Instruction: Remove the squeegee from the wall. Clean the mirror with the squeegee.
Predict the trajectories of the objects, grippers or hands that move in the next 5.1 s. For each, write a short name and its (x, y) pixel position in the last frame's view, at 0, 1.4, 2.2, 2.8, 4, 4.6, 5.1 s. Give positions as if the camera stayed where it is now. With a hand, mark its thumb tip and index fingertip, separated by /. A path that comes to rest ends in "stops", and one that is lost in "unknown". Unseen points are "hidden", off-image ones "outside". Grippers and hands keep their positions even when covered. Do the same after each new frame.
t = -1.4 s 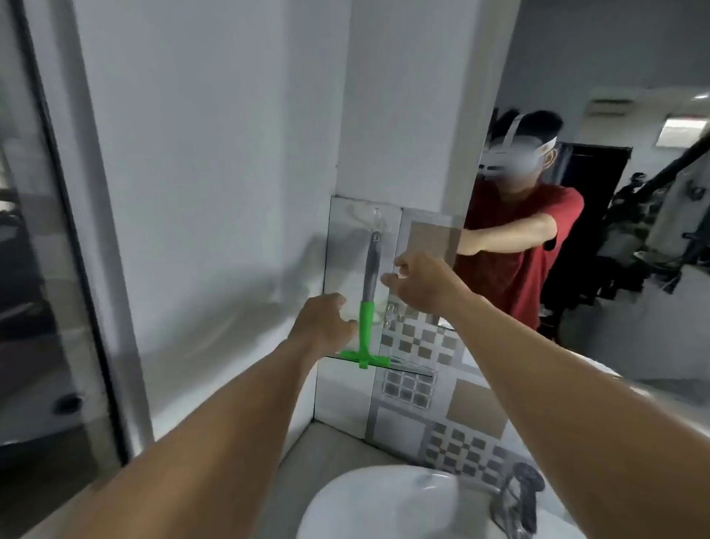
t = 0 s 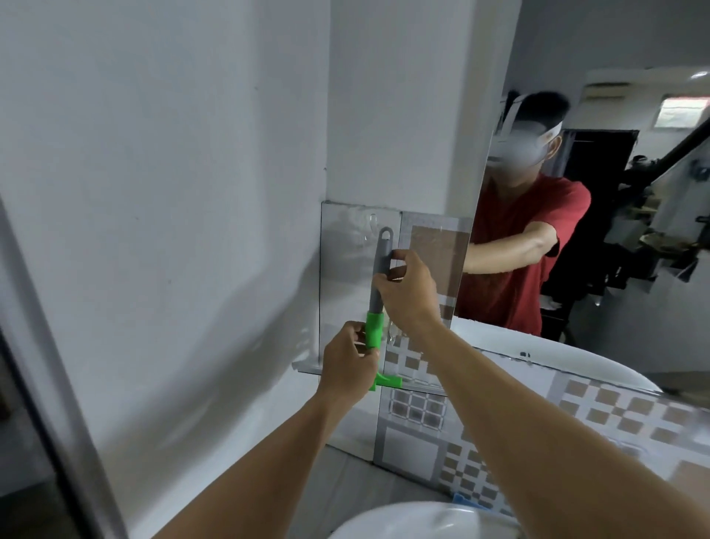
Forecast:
green and grey squeegee: (374, 332) outside outside outside outside outside outside
left hand: (373, 346)/(371, 332) (663, 234)/outside (557, 258)/(612, 171) (525, 249)/(605, 177) (520, 249)/(598, 179) (514, 258)/(589, 185) (520, 258)/(589, 187)
right hand: (379, 275)/(388, 254) outside outside outside outside outside outside

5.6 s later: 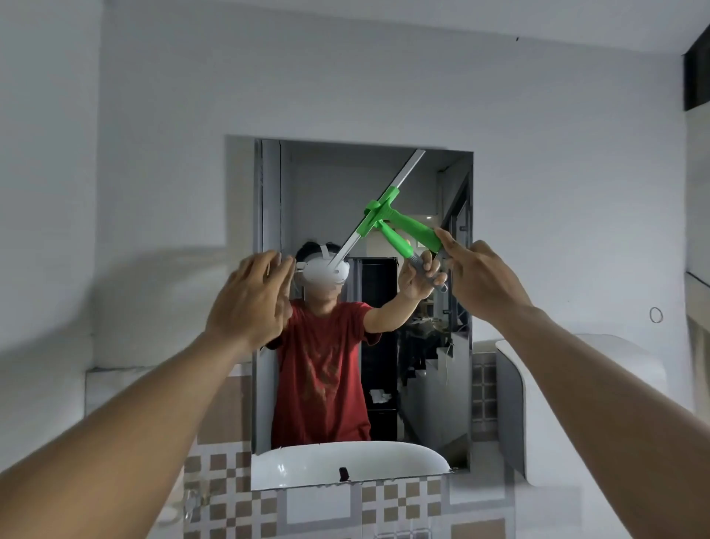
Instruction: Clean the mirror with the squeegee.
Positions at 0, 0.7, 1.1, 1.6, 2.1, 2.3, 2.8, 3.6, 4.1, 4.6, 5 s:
green and grey squeegee: (417, 230) (418, 244) (414, 251) (431, 269) (378, 298) (353, 307) (325, 326) (348, 336) (371, 342) (407, 340) (423, 338)
left hand: (277, 304)/(284, 260) (287, 236)/(298, 188) (282, 225)/(296, 191) (278, 221)/(295, 192) (281, 221)/(296, 188) (275, 213)/(296, 186) (276, 215)/(297, 186) (268, 260)/(282, 228) (282, 281)/(291, 235) (283, 284)/(292, 239) (294, 297)/(303, 248)
right hand: (457, 259)/(441, 222) (442, 288)/(443, 245) (429, 293)/(435, 252) (442, 311)/(452, 274) (353, 325)/(390, 300) (320, 335)/(363, 314) (304, 370)/(339, 334) (381, 378)/(368, 328) (426, 371)/(390, 326) (463, 367)/(425, 323) (479, 363)/(442, 318)

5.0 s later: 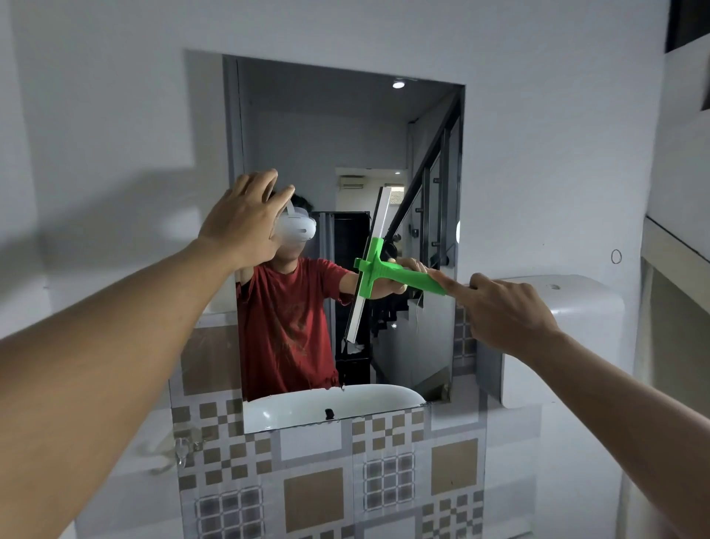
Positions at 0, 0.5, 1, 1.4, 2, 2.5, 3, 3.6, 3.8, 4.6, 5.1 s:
green and grey squeegee: (415, 279) (444, 302) (418, 331) (354, 345) (312, 363) (335, 369) (374, 357) (418, 361) (430, 367) (421, 411) (382, 420)
left hand: (279, 242)/(286, 188) (279, 247)/(286, 190) (281, 227)/(284, 181) (279, 223)/(286, 179) (278, 223)/(284, 180) (279, 224)/(285, 181) (281, 273)/(288, 218) (293, 297)/(298, 235) (293, 300)/(299, 235) (283, 302)/(297, 239) (283, 300)/(297, 237)
right hand: (469, 301)/(435, 259) (477, 344)/(468, 296) (411, 378)/(434, 333) (317, 377)/(360, 346) (286, 415)/(327, 367) (363, 416)/(359, 361) (421, 379)/(388, 339) (472, 397)/(440, 352) (472, 405)/(448, 356) (415, 459)/(435, 411) (354, 459)/(386, 421)

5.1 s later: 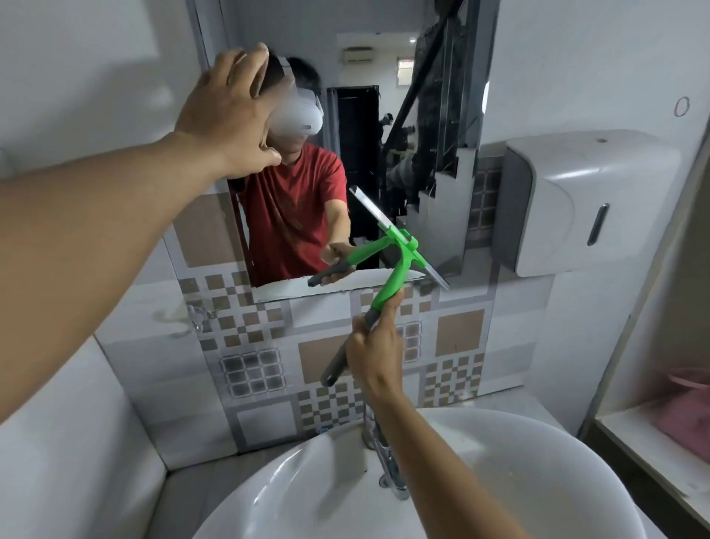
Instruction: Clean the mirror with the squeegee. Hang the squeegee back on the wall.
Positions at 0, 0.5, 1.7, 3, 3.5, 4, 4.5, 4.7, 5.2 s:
green and grey squeegee: (389, 287) (346, 302) (318, 333) (313, 362) (345, 352) (403, 324) (417, 372) (409, 400) (265, 440)
left hand: (276, 160)/(283, 73) (276, 160)/(283, 73) (276, 157)/(283, 70) (279, 196)/(283, 121) (307, 236)/(328, 212) (414, 337)/(412, 302) (436, 344)/(412, 330) (435, 374)/(402, 350) (273, 415)/(229, 337)
right hand: (361, 321)/(394, 288) (311, 335)/(356, 301) (312, 387)/(335, 334) (317, 422)/(330, 356) (373, 384)/(381, 383) (463, 318)/(453, 318) (452, 274)/(485, 152) (425, 275)/(478, 129) (237, 333)/(231, 217)

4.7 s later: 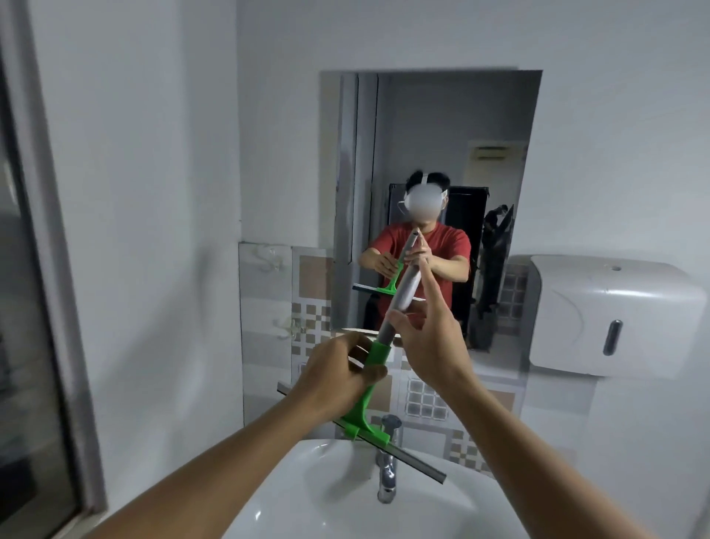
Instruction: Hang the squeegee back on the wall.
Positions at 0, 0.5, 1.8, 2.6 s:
green and grey squeegee: (371, 370) (306, 378) (267, 334) (272, 331)
left hand: (389, 365)/(379, 352) (313, 368)/(306, 324) (271, 323)/(268, 294) (274, 323)/(268, 294)
right hand: (392, 313)/(426, 254) (309, 324)/(322, 271) (271, 295)/(279, 263) (273, 296)/(280, 267)

